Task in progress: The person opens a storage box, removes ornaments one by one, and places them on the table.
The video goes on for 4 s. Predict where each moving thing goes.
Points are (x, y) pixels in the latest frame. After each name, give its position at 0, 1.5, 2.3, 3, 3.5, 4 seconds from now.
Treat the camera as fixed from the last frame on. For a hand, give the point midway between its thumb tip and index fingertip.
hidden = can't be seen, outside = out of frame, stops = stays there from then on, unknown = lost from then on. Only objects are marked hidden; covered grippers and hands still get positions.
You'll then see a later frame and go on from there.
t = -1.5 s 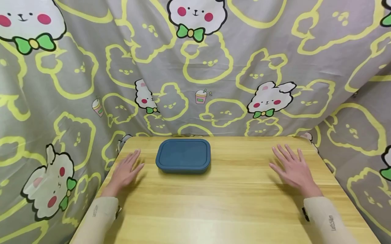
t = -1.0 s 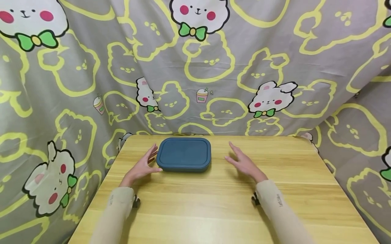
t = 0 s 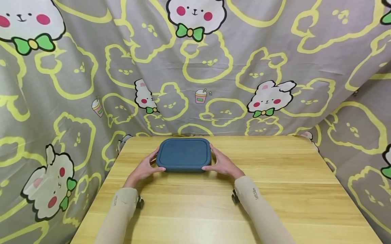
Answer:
blue box lid: (184, 153) (181, 158) (179, 173) (179, 184) (179, 189) (178, 193)
left hand: (161, 159) (157, 165) (152, 181) (151, 192) (151, 196) (150, 199)
right hand: (206, 156) (207, 161) (207, 178) (208, 188) (208, 192) (208, 196)

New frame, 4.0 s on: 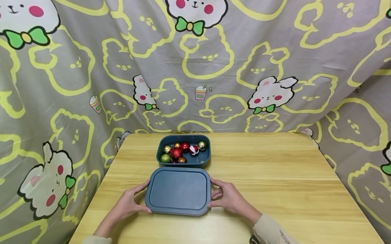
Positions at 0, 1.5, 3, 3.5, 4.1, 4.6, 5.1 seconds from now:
left hand: (150, 197) (154, 196) (151, 162) (155, 152) (157, 154) stops
right hand: (209, 193) (208, 193) (207, 178) (200, 152) (192, 148) (190, 150) (190, 153)

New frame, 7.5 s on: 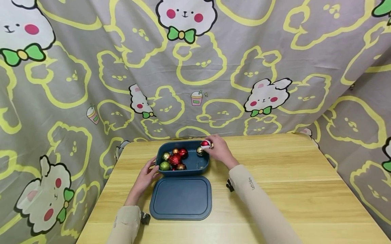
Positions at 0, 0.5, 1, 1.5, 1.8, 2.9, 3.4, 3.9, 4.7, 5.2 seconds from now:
red and white ball ornament: (206, 144) (219, 142) (239, 142) (257, 144) (263, 145) (267, 148) (266, 149) (263, 148) (262, 140) (262, 140)
right hand: (204, 145) (218, 142) (238, 143) (257, 144) (264, 145) (269, 147) (269, 149) (269, 147) (251, 137) (219, 138)

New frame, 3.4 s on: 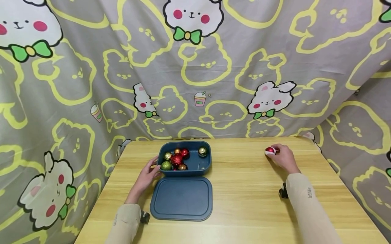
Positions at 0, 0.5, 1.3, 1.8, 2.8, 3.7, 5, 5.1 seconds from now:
red and white ball ornament: (270, 152) (267, 151) (267, 142) stops
smooth red ball ornament: (185, 153) (185, 153) (185, 153) (185, 153) (185, 153) (184, 155) (188, 148) (189, 147)
right hand: (271, 151) (272, 150) (254, 139) (222, 139) (186, 151) (183, 155) (187, 148) (188, 147)

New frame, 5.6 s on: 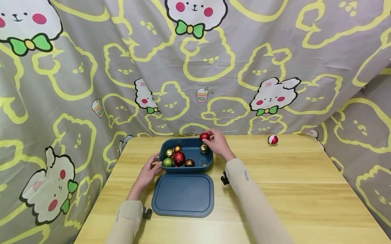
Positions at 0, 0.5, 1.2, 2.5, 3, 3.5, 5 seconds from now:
smooth red ball ornament: (205, 138) (219, 136) (245, 139) (260, 142) stops
right hand: (204, 137) (220, 135) (247, 138) (263, 142) (263, 141) (263, 141) (262, 137)

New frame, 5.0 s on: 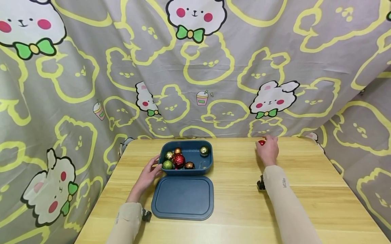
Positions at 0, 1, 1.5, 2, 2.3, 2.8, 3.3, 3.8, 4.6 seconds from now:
textured red ball ornament: (178, 161) (178, 161) (178, 161) (178, 161) (178, 160) (179, 160) (180, 158) (183, 153) (203, 139)
right hand: (261, 139) (216, 137) (192, 147) (182, 156) (178, 158) (177, 161) (179, 159) (182, 153) (203, 139)

